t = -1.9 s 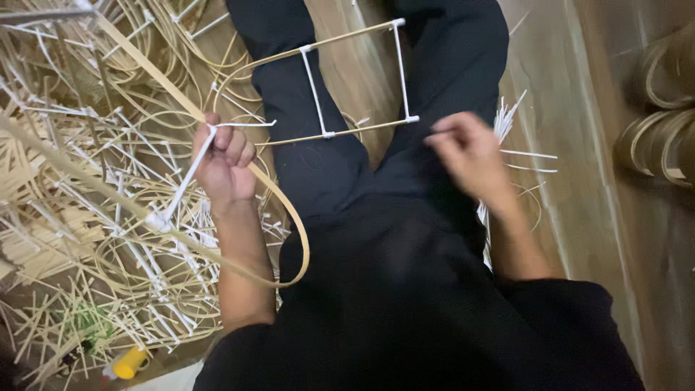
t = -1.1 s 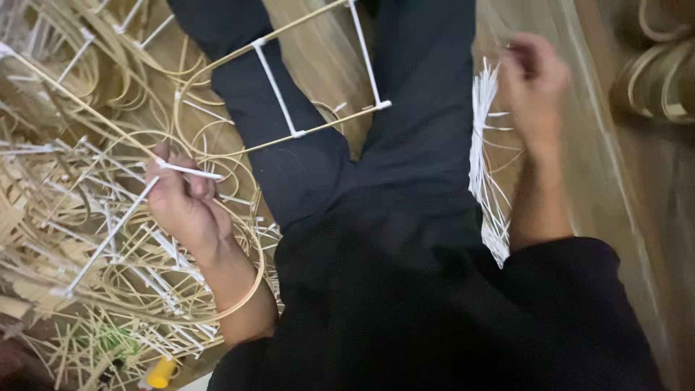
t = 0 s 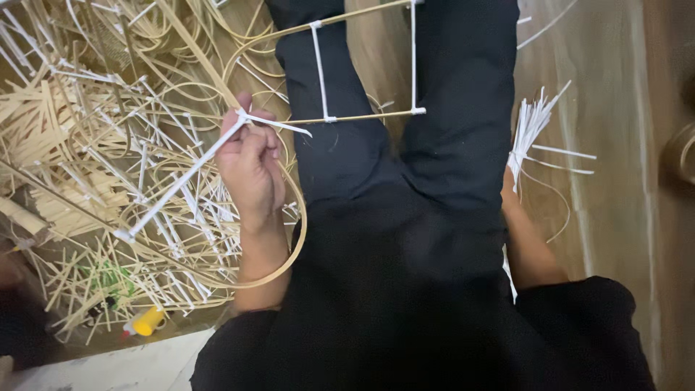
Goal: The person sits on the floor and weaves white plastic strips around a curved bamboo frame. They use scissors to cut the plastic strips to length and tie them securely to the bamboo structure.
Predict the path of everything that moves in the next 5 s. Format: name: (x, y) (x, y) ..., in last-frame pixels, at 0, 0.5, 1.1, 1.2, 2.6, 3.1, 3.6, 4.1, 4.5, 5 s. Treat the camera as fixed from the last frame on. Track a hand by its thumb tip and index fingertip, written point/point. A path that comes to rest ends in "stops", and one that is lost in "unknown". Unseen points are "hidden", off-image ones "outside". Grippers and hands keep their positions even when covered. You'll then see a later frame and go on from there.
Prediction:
U-shaped bamboo frame with white rungs: (174, 174) (181, 187) (161, 224) (161, 229) (157, 181) (193, 93) (304, 74) (302, 79) (355, 83) (381, 52)
U-shaped bamboo frame with white rungs: (324, 70) (324, 70) (324, 70) (324, 70) (324, 70) (324, 70) (324, 70) (324, 70) (323, 75) (267, 45)
black-handled scissors: hidden (585, 128) (296, 242) (292, 234) (566, 75) hidden hidden hidden hidden hidden
left hand: (262, 132)/(245, 94) (258, 138)/(240, 119) (239, 145)/(223, 130) (241, 153)/(217, 140) (235, 132)/(219, 124) (272, 102)/(273, 96) (316, 91)/(316, 88) (309, 94)/(302, 82) (226, 99)/(223, 97) (150, 44)/(184, 29)
right hand: (483, 159)/(492, 154) (546, 132)/(554, 140) (288, 274)/(284, 266) (279, 265)/(277, 254) (527, 105)/(536, 103) (502, 158)/(509, 161) (335, 254)/(322, 206) (320, 236)/(315, 226) (388, 222)/(377, 208) (408, 108)/(404, 80)

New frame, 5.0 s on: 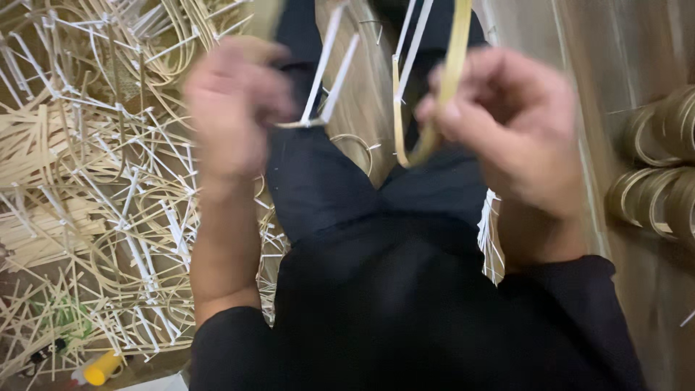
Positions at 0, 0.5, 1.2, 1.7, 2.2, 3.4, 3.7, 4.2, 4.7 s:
U-shaped bamboo frame with white rungs: (429, 76) (371, 28) (347, 44) (358, 48) (354, 61) (366, 70) (375, 80) (376, 71) (384, 46)
U-shaped bamboo frame with white rungs: (304, 81) (317, 2) outside outside outside outside (355, 15) outside outside
left hand: (248, 63)/(271, 57) (345, 60)/(362, 62) (306, 48)/(312, 75) (333, 48)/(332, 72) (339, 65)/(332, 82) (357, 81)/(345, 97) (359, 92)/(349, 104) (357, 86)/(344, 98) (373, 54)/(366, 65)
right hand: (445, 112)/(441, 96) (369, 71)/(377, 29) (375, 40)/(366, 28) (379, 37)/(376, 24) (377, 50)/(370, 45) (390, 67)/(383, 61) (403, 78)/(396, 78) (397, 64)/(390, 60) (412, 38)/(399, 33)

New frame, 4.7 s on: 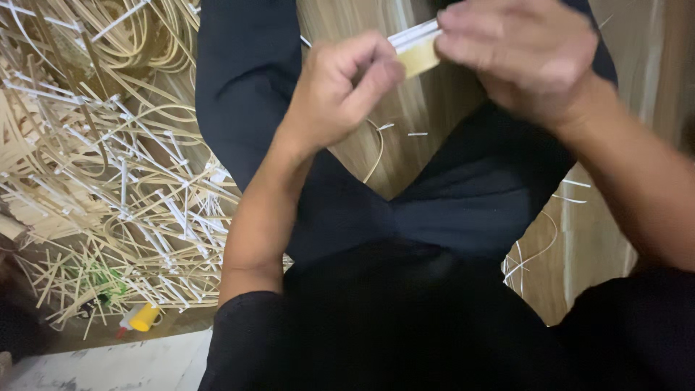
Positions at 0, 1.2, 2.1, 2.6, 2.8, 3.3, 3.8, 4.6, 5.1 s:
U-shaped bamboo frame with white rungs: (417, 54) (407, 69) (393, 68) (405, 55) (412, 51) (432, 21) (419, 12) (421, 19) (423, 24)
U-shaped bamboo frame with white rungs: (413, 45) (402, 60) (388, 57) (403, 48) (410, 43) (430, 8) outside (420, 6) (421, 13)
bundle of white plastic strips: hidden hidden hidden (550, 280) (550, 280) (550, 280) (558, 185) (627, 172) (627, 172)
left hand: (400, 65)/(391, 76) (387, 81)/(377, 92) (382, 74)/(373, 88) (381, 52)/(372, 79) (389, 48)/(374, 79) (376, 26)/(359, 64) (354, 19)/(340, 57) (357, 24)/(342, 61) (361, 36)/(348, 67)
right hand: (458, 44)/(441, 42) (445, 64)/(433, 39) (427, 63)/(414, 29) (417, 62)/(410, 16) (445, 75)/(431, 1) (575, 144)/(595, 132) (519, 161)/(537, 155) (582, 125)/(600, 116) (595, 116)/(613, 105)

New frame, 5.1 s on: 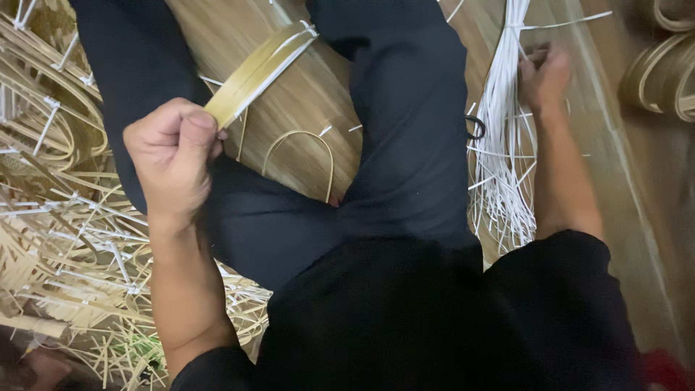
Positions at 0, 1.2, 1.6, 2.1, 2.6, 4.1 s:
U-shaped bamboo frame with white rungs: (261, 76) (285, 91) (278, 97) (282, 96) (283, 99) (278, 95)
U-shaped bamboo frame with white rungs: (253, 68) (277, 83) (270, 89) (273, 89) (274, 91) (266, 83)
black-handled scissors: (475, 127) (475, 127) (475, 127) (475, 127) (475, 127) (495, 132)
single white plastic strip: hidden (280, 123) (294, 168) (324, 164) (340, 172) (339, 180)
left hand: (203, 112)/(216, 135) (230, 124)/(248, 142) (227, 124)/(245, 147) (236, 127)/(250, 148) (249, 140)/(255, 144) (244, 125)/(254, 123)
right hand: (522, 62)/(534, 46) (326, 141)/(311, 129) (314, 185)/(304, 176) (335, 183)/(332, 161) (267, 153)/(265, 169) (492, 127)/(494, 123)

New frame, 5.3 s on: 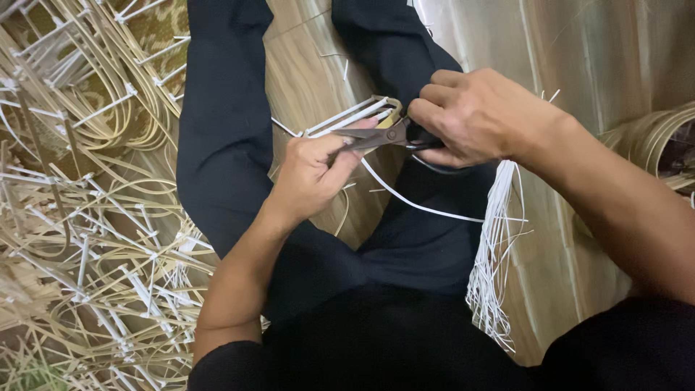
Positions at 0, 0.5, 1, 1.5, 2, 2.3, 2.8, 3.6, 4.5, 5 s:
U-shaped bamboo frame with white rungs: (364, 117) (366, 118) (372, 135) (381, 123) (378, 125) (379, 126) (377, 124) (366, 117) (354, 125) (362, 134)
U-shaped bamboo frame with white rungs: (356, 111) (358, 112) (364, 123) (376, 114) (373, 114) (374, 116) (372, 114) (360, 110) (350, 118) (358, 129)
black-handled scissors: (396, 135) (395, 137) (423, 123) (495, 181) (503, 204) stops
single white plastic strip: (402, 199) (405, 199) (410, 204) (415, 196) (416, 199) (364, 158) (394, 131) (376, 142) (368, 131) (371, 112)
left hand: (358, 149)/(373, 132) (365, 149)/(381, 127) (364, 150)/(380, 125) (362, 140)/(355, 148) (350, 139)/(345, 150) (352, 141)/(347, 151) (348, 133)/(346, 144) (347, 139)/(348, 147) (351, 137)/(348, 141) (350, 134)/(346, 142)
right hand: (424, 154)/(437, 115) (422, 148)/(435, 122) (442, 133)/(453, 120) (487, 175)/(495, 175) (480, 148)/(479, 130) (375, 165)/(370, 156) (404, 144)/(395, 156) (367, 142)/(363, 124) (363, 142)/(358, 122) (361, 141)/(358, 111)

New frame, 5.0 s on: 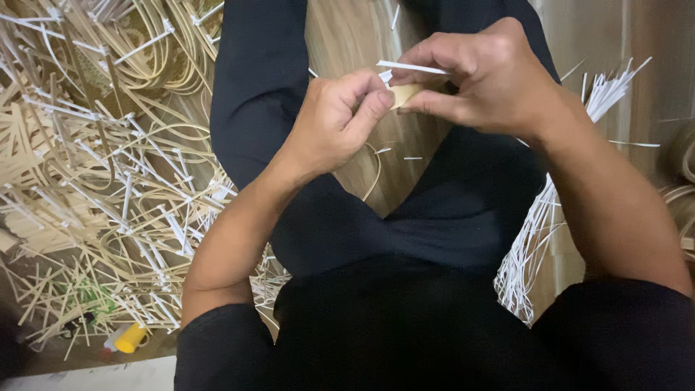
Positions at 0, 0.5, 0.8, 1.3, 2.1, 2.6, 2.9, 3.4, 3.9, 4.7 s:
U-shaped bamboo frame with white rungs: (402, 93) (393, 95) (400, 92) (417, 84) (422, 83) (397, 81) (357, 104) (330, 146) (391, 235) (289, 191)
U-shaped bamboo frame with white rungs: (397, 87) (388, 89) (395, 85) (413, 73) (418, 71) (391, 68) (348, 90) (318, 134) (382, 225) hidden
single white plastic strip: (415, 67) (408, 64) (412, 53) (472, 64) (404, 115) (366, 95) (331, 118) (286, 144) (269, 154) (193, 140)
left hand: (387, 93)/(382, 102) (379, 96)/(372, 114) (381, 91)/(379, 112) (382, 93)/(379, 107) (383, 89)/(377, 105) (333, 66)/(338, 93) (292, 79)/(299, 117) (215, 126)/(238, 152) (268, 199)/(284, 208) (278, 195)/(292, 185)
right hand: (400, 102)/(399, 65) (401, 101)/(398, 65) (404, 103)/(401, 62) (468, 91)/(448, 96) (413, 121)/(407, 146) (387, 106)/(379, 128) (352, 139)/(354, 161) (331, 157)/(325, 165) (230, 118)/(234, 68) (211, 249)/(183, 228)

